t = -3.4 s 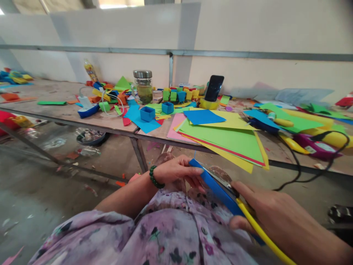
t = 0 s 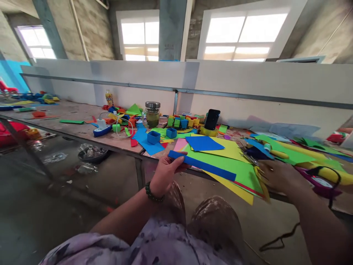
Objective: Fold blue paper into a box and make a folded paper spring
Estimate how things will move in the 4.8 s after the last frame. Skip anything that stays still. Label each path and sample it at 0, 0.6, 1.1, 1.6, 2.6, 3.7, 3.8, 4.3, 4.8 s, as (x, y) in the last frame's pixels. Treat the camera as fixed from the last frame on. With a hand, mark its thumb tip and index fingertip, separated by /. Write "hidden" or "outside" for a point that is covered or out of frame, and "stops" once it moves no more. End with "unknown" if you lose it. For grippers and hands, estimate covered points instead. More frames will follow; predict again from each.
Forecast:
blue paper strip: (202, 166) (206, 183) (200, 185) (205, 150) (201, 149) (203, 149) (204, 149) (203, 152) (202, 155)
light blue paper piece: (258, 146) (258, 146) (258, 146) (258, 146) (269, 139) (232, 139) stops
dark blue hot glue gun: (260, 156) (260, 156) (260, 156) (260, 156) (260, 156) (267, 137) (280, 128) (280, 131) (280, 138)
left hand: (187, 156)/(187, 154) (204, 164)/(203, 164) (214, 175)/(213, 181) (202, 151)/(198, 155) (200, 148)/(196, 150) (199, 149)/(198, 149) (199, 150)/(198, 149) (198, 152)/(198, 153) (195, 155)/(201, 152)

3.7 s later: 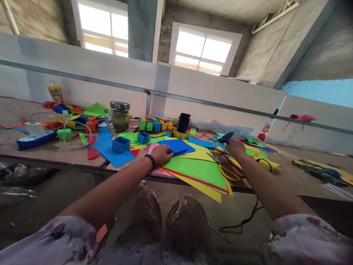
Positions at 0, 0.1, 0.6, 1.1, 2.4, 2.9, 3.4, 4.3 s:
blue paper strip: (176, 153) (177, 154) (177, 156) (176, 159) (171, 162) stops
dark blue hot glue gun: (226, 138) (234, 131) (236, 135) (238, 142) (195, 147) (195, 150) (186, 153) (178, 160)
left hand: (173, 154)/(172, 154) (173, 154)/(172, 154) (173, 157)/(172, 158) (170, 160)/(175, 156) (170, 161)/(177, 156) (170, 161)/(176, 157) (171, 161)/(177, 157) (168, 158)/(173, 158)
right hand: (224, 144)/(228, 141) (231, 137)/(236, 133) unknown

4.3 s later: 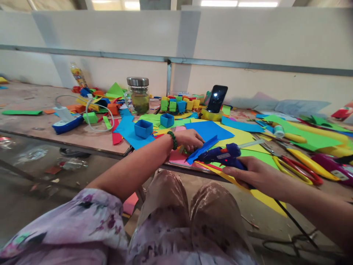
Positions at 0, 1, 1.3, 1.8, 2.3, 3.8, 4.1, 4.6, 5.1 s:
dark blue hot glue gun: (222, 155) (222, 157) (231, 149) (225, 156) (223, 158) (246, 135) stops
right hand: (219, 168)/(237, 179) (219, 173)/(239, 184) (226, 161)/(244, 172) (222, 173)/(241, 182) (218, 173)/(239, 185) (239, 144)/(252, 152) (237, 145)/(252, 156) unknown

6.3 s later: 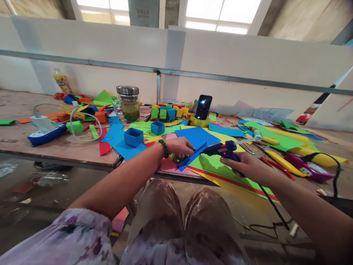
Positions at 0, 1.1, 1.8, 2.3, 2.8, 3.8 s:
dark blue hot glue gun: (222, 149) (219, 155) (230, 147) (230, 145) (220, 151) (215, 157)
right hand: (218, 159)/(233, 168) (214, 170)/(227, 177) (223, 159)/(240, 169) (221, 154)/(238, 162) (217, 163)/(233, 172) (214, 170)/(229, 177)

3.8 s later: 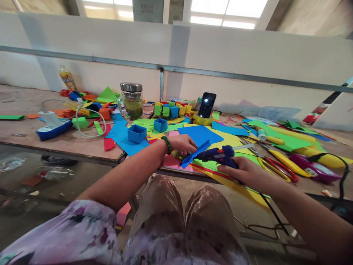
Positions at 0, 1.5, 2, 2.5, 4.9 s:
dark blue hot glue gun: (218, 155) (279, 136) (290, 134) (270, 147) (277, 149)
right hand: (217, 168)/(232, 175) (276, 147)/(283, 135) (289, 141)/(293, 142) (278, 141)/(275, 142) (271, 167)/(255, 164)

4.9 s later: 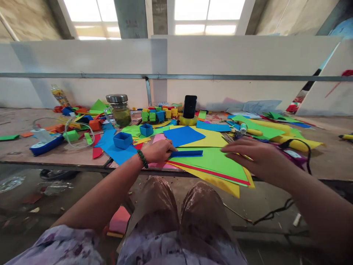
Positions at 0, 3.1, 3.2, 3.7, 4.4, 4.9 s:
blue paper strip: (184, 153) (181, 157) (182, 157) (188, 157) (180, 177) (177, 191)
left hand: (170, 151)/(177, 152) (168, 158)/(166, 162) (163, 159)/(159, 164) (180, 155)/(176, 155) (185, 177)/(178, 175) (174, 170)/(178, 168)
right hand: (231, 156)/(222, 154) (204, 159)/(197, 164) (210, 158)/(201, 163) (211, 158)/(204, 163) (183, 191)/(181, 199) (183, 219)/(188, 235)

